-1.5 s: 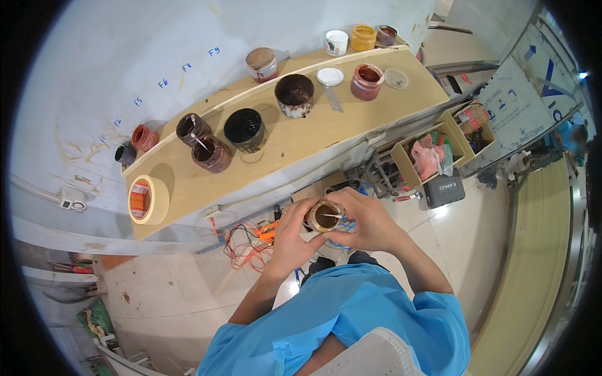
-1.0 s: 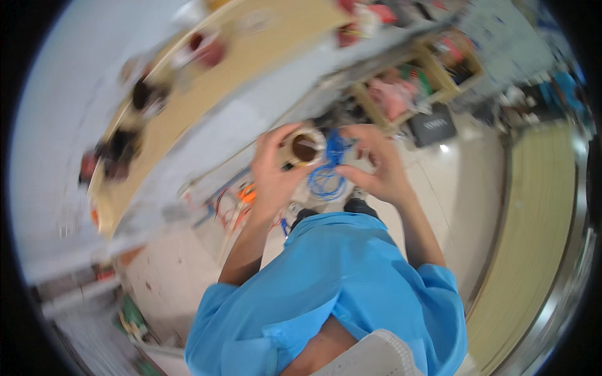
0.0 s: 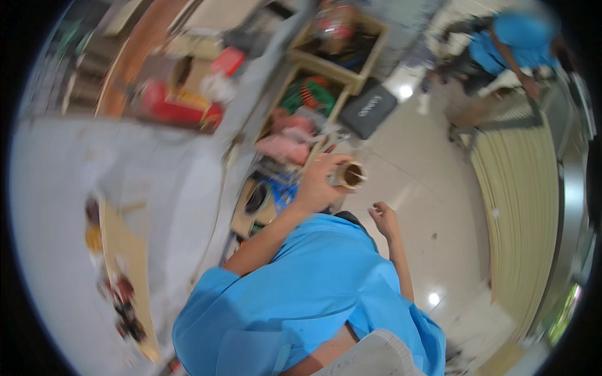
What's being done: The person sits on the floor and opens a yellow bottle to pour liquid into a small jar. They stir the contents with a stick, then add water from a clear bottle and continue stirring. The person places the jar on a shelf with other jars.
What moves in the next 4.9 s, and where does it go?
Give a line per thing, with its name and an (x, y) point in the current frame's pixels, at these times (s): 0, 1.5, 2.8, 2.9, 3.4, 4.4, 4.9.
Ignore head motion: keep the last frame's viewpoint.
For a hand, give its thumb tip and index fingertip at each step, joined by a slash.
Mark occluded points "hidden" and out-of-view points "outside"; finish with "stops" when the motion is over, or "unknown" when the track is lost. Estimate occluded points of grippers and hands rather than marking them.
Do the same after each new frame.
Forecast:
small jar of brown paint: (348, 175) (479, 33) outside outside outside outside outside
short white stirrer: (357, 175) hidden outside hidden hidden outside outside
left hand: (353, 188)/(348, 158) (480, 37)/(479, 27) outside outside outside outside outside
right hand: (369, 209)/(374, 206) (440, 125)/(438, 130) (462, 6)/(462, 9) outside (408, 4)/(403, 4) outside outside

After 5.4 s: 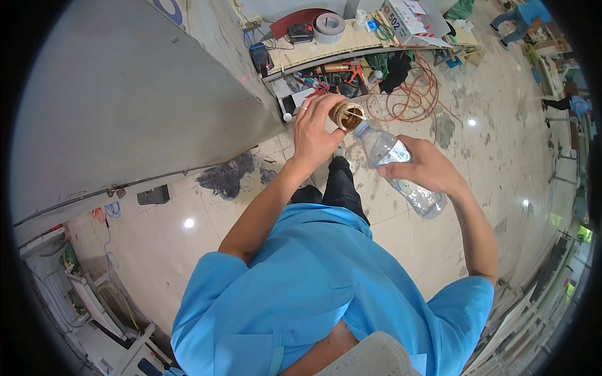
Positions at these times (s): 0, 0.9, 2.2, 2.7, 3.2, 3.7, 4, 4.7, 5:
small jar of brown paint: (348, 116) (345, 129) (348, 137) (344, 132) (338, 132) (336, 129) (333, 127) (339, 123) (337, 122)
clear plastic bottle with blue cap: (402, 171) (401, 173) (394, 153) (415, 137) (414, 127) (413, 120) (407, 116) (408, 106) (404, 104)
short white stirrer: (356, 115) (350, 127) hidden hidden hidden hidden hidden hidden hidden
left hand: (341, 125)/(341, 98) (340, 138)/(338, 112) (350, 148)/(341, 122) (349, 146)/(338, 118) (347, 148)/(333, 118) (345, 146)/(330, 115) (344, 144)/(328, 115) (347, 138)/(332, 110) (345, 138)/(331, 108)
right hand: (382, 173)/(389, 153) (377, 170)/(396, 164) (392, 165)/(398, 150) (400, 135)/(398, 124) (391, 127)/(393, 122) (385, 123)/(389, 117) (381, 121)/(385, 115) (389, 113)/(383, 101) (387, 113)/(381, 100)

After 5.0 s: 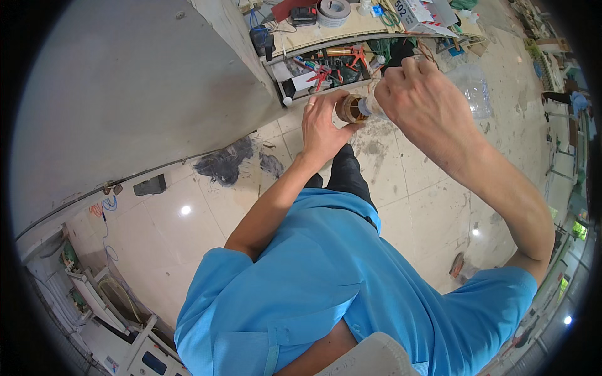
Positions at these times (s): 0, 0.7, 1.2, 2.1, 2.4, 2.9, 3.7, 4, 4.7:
small jar of brown paint: (352, 109) (348, 109) (342, 112) (322, 126) (308, 132) (315, 118) (365, 124) (375, 117) (370, 120)
clear plastic bottle with blue cap: (428, 97) (423, 99) (418, 107) (327, 93) (299, 92) stops
long paint-stained stick: hidden hidden hidden hidden hidden hidden (383, 86) (387, 85) (408, 86)
short white stirrer: hidden hidden (349, 110) (315, 129) (309, 132) (317, 118) (367, 124) (369, 123) (375, 116)
left hand: (358, 126)/(346, 95) (356, 126)/(343, 96) (350, 125)/(338, 96) (329, 135)/(316, 116) (314, 142)/(304, 122) (322, 127)/(313, 109) (372, 130)/(360, 117) (380, 123)/(368, 111) (378, 129)/(362, 110)
right hand: (410, 105)/(405, 92) (406, 105)/(400, 93) (413, 112)/(406, 90) (321, 101)/(325, 87) (298, 100)/(298, 89) (309, 107)/(310, 105) (380, 89)/(382, 87) (384, 92)/(382, 89) (399, 103)/(398, 100)

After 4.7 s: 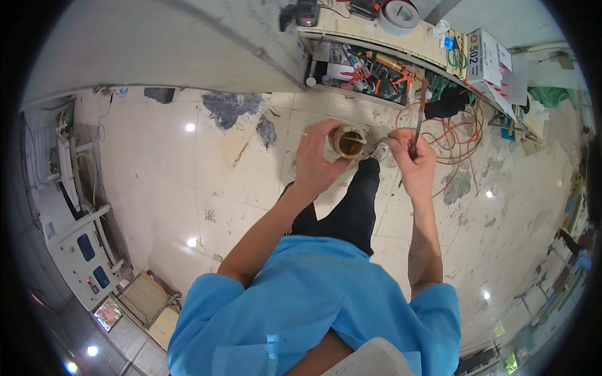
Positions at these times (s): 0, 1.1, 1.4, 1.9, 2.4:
small jar of brown paint: (347, 142) (183, 195) (150, 213) (121, 205) (100, 185)
long paint-stained stick: (417, 130) (148, 180) (127, 207) (116, 218) (91, 192)
short white stirrer: (356, 140) (173, 199) (140, 218) (108, 200) (91, 189)
left hand: (352, 156)/(342, 126) (201, 197)/(171, 191) (160, 215)/(142, 211) (127, 206)/(116, 207) (103, 185)/(98, 185)
right hand: (393, 143)/(395, 139) (174, 197)/(174, 191) (140, 216)/(140, 212) (117, 212)/(117, 209) (93, 190)/(92, 188)

